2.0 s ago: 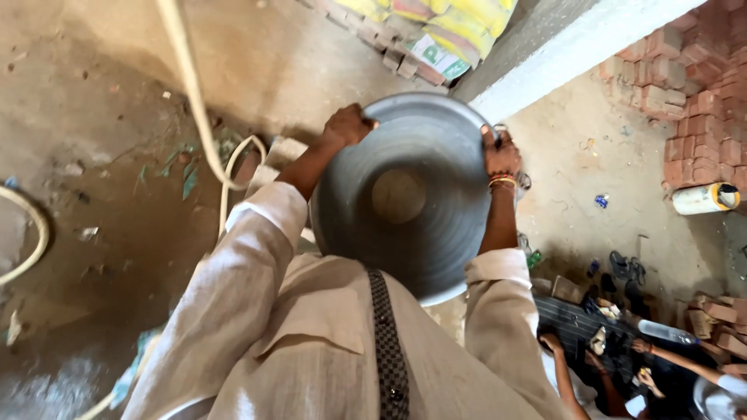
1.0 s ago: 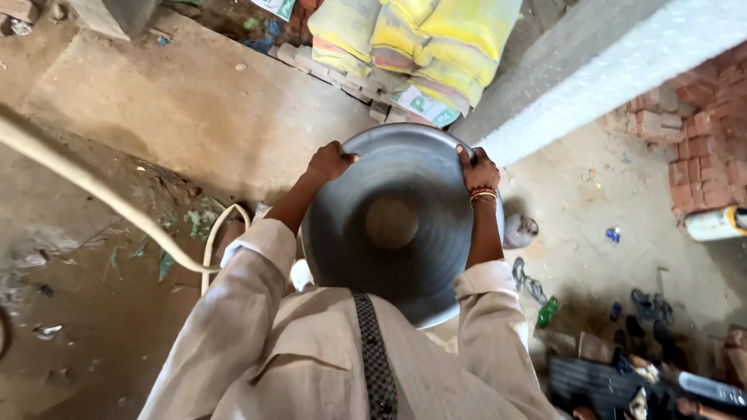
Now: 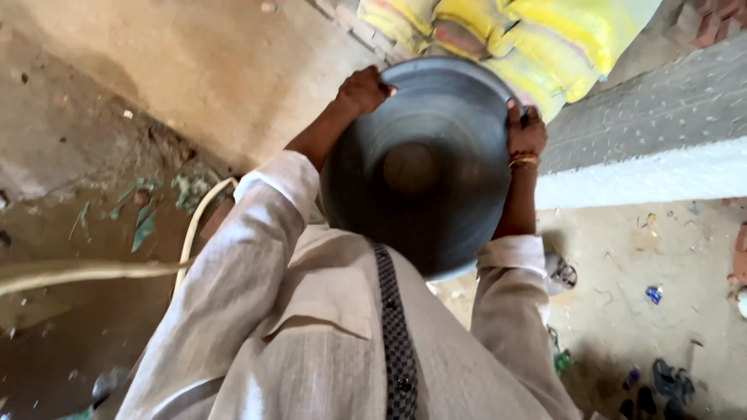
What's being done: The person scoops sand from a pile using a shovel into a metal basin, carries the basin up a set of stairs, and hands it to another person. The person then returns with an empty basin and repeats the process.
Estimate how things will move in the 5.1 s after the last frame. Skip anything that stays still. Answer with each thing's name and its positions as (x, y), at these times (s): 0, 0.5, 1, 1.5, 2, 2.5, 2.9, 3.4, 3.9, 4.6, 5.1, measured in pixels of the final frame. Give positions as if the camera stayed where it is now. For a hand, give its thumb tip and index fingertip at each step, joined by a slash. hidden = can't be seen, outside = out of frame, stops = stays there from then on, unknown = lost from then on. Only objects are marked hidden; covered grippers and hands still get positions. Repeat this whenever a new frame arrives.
round metal basin: (418, 167) (402, 128) (332, 64) (247, 34) outside outside outside outside outside outside outside
left hand: (396, 88)/(374, 80) (373, 49)/(351, 42) (258, 10)/(241, 17) outside/(144, 12) outside outside outside outside outside outside outside
right hand: (509, 100)/(521, 115) (479, 52)/(488, 72) outside outside outside outside outside outside outside outside outside

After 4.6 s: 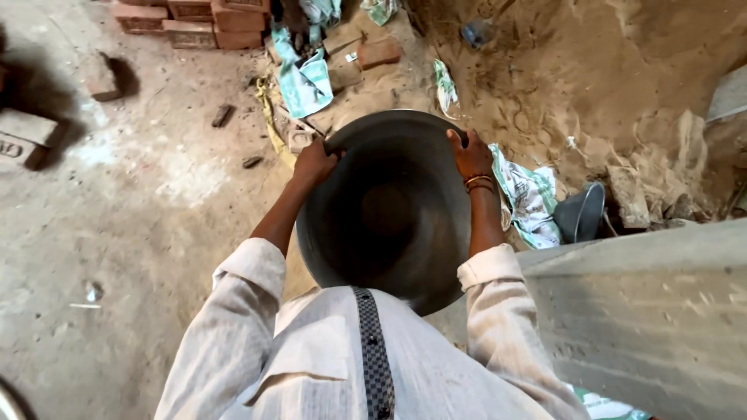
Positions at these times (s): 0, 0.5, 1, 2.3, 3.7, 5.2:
round metal basin: (390, 209) (386, 149) (423, 131) (514, 135) (545, 105) (545, 105)
wooden-handled shovel (hoe): (476, 31) (476, 31) (476, 31) (476, 31) (476, 31) (487, 46)
left hand: (343, 152)/(323, 148) (363, 70)/(343, 72) (436, 31)/(420, 28) (512, 31)/(505, 41) (553, 28)/(541, 29) outside
right hand: (449, 131)/(463, 141) (451, 58)/(459, 70) (511, 45)/(514, 62) (607, 76)/(616, 93) (568, 113)/(569, 117) outside

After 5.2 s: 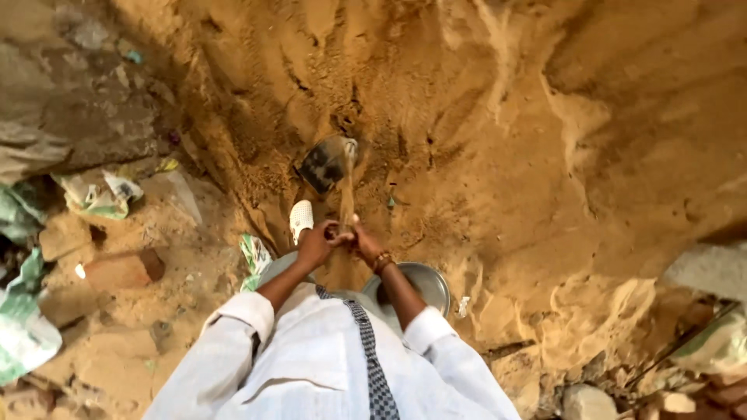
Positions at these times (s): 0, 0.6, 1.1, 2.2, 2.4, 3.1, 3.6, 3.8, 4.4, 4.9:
wooden-handled shovel (hoe): (345, 187) (371, 187) (378, 228) (261, 129) (256, 143) (295, 140) (381, 277) (389, 327) (333, 141) (268, 130)
left hand: (345, 233)/(335, 219) (362, 218)/(372, 234) (418, 256)/(414, 267) (295, 170)/(288, 176) (291, 177)/(287, 181) (307, 122)/(310, 127) (411, 282)/(410, 285) (426, 347)/(423, 351) (391, 201)/(390, 206) (309, 190)/(308, 192)
right hand: (358, 222)/(350, 235) (387, 238)/(381, 233) unknown

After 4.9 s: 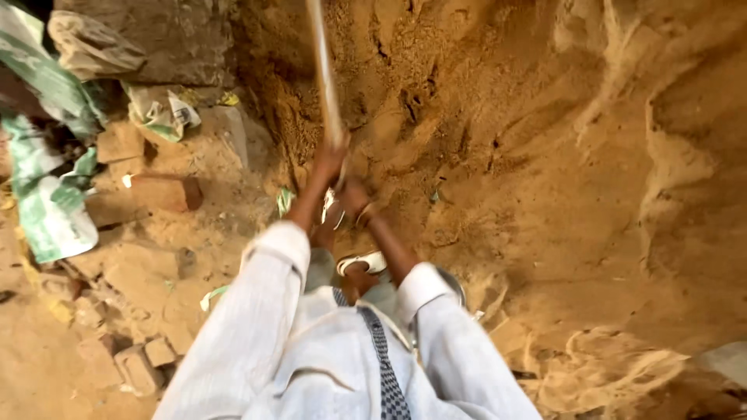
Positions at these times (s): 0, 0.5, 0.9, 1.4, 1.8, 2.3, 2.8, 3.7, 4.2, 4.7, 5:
wooden-handled shovel (hoe): (324, 76) (295, 135) (322, 140) (426, 299) (453, 338) (453, 197) (332, 138) (358, 189) (430, 338) (480, 244) (428, 159)
left hand: (350, 143)/(348, 145) (335, 205)/(339, 214) (353, 160)/(354, 165) (417, 278)/(416, 286) (434, 305)/(429, 314) (451, 172)/(445, 178) (348, 223)/(329, 210) (394, 217)/(394, 223) (420, 337)/(416, 340) (450, 227)/(444, 234) (417, 195)/(414, 201)
right hand: (334, 191)/(334, 175) (317, 224)/(318, 229) (351, 207)/(353, 216) outside outside (424, 283)/(431, 281) (362, 210)/(364, 213) (383, 284)/(383, 289) outside (425, 368)/(435, 355) (396, 234)/(402, 229)

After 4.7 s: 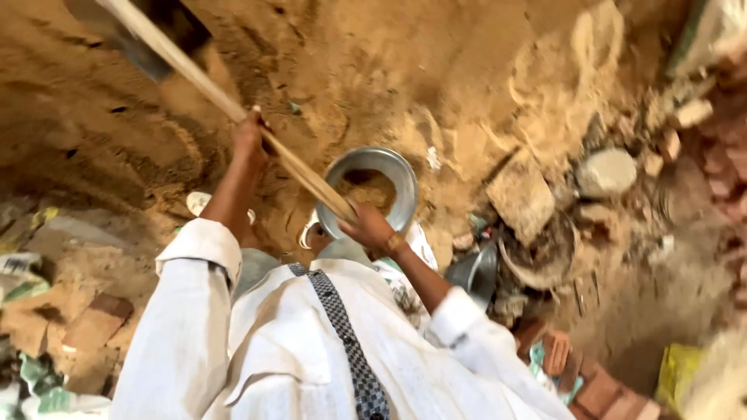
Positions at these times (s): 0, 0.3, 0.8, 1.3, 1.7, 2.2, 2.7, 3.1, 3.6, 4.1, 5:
wooden-handled shovel (hoe): (210, 90) (156, 75) (233, 177) (228, 159) (326, 193) (292, 146) (180, 111) (188, 109) (184, 109) (186, 116) (186, 116)
left hand: (258, 110)/(262, 120) (207, 115)/(218, 123) (286, 207)/(295, 217) (255, 162)/(265, 168) (348, 193)/(349, 199) (327, 161)/(326, 166) (220, 145)/(222, 149) (214, 167)/(208, 172) (252, 156)/(235, 138) (404, 201)/(437, 220) (349, 318)/(364, 259)
right hand: (338, 224)/(342, 208) (225, 160)/(230, 152) (287, 226)/(293, 224) (262, 192)/(265, 193) (430, 322)/(434, 294) (388, 277)/(390, 262) (279, 191)/(279, 168) (313, 200)/(315, 197) (344, 217)/(345, 224) (386, 252)/(411, 208) (375, 238)/(383, 197)

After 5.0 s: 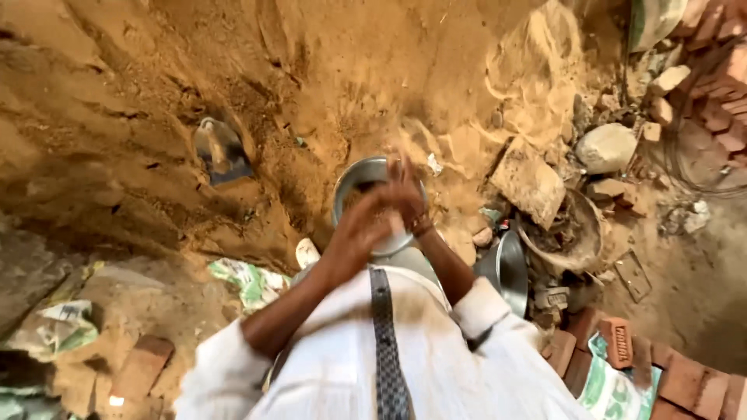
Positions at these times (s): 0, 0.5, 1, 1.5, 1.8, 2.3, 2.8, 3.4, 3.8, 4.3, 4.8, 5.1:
left hand: (377, 199)/(381, 163) (352, 213)/(353, 174) (411, 190)/(395, 152) (462, 173)/(434, 132) (446, 167)/(426, 135) (386, 172)/(405, 168) (391, 235)/(389, 247) (394, 252)/(395, 262) (378, 246)/(373, 254) (371, 255)/(361, 259) (379, 263)/(370, 261) (375, 258)/(364, 262)
right hand: (391, 185)/(392, 154) (348, 204)/(347, 191) (408, 205)/(401, 202) (438, 194)/(429, 193) (444, 134)/(395, 148) (408, 162)/(398, 167) (433, 155)/(416, 168) (438, 185)/(440, 183) (371, 176)/(366, 158) (349, 212)/(333, 198) (358, 235)/(338, 232) (361, 213)/(343, 205)

